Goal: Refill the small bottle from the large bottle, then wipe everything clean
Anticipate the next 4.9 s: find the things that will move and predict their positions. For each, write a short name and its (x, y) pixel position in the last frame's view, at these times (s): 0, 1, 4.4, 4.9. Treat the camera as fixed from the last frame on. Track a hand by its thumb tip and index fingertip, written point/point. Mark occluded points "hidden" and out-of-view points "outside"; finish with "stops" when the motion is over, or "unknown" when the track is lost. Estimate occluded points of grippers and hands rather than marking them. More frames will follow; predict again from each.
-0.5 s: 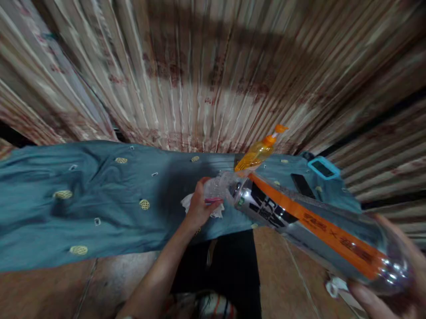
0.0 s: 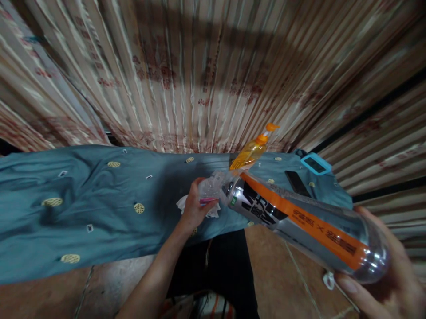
large plastic bottle with orange and silver label: (305, 226) (303, 225) (305, 234) (307, 234)
right hand: (325, 263)/(365, 217) (328, 258)/(366, 213) (321, 273)/(363, 227) (319, 270)/(363, 226)

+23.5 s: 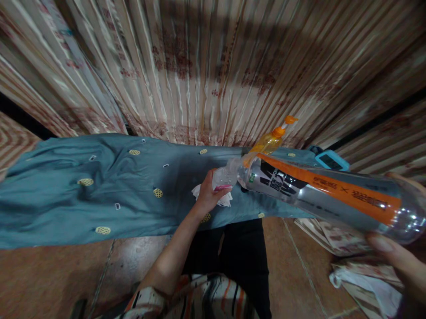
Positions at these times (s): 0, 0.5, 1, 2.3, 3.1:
large plastic bottle with orange and silver label: (330, 197) (331, 197) (330, 197) (326, 194) (322, 194)

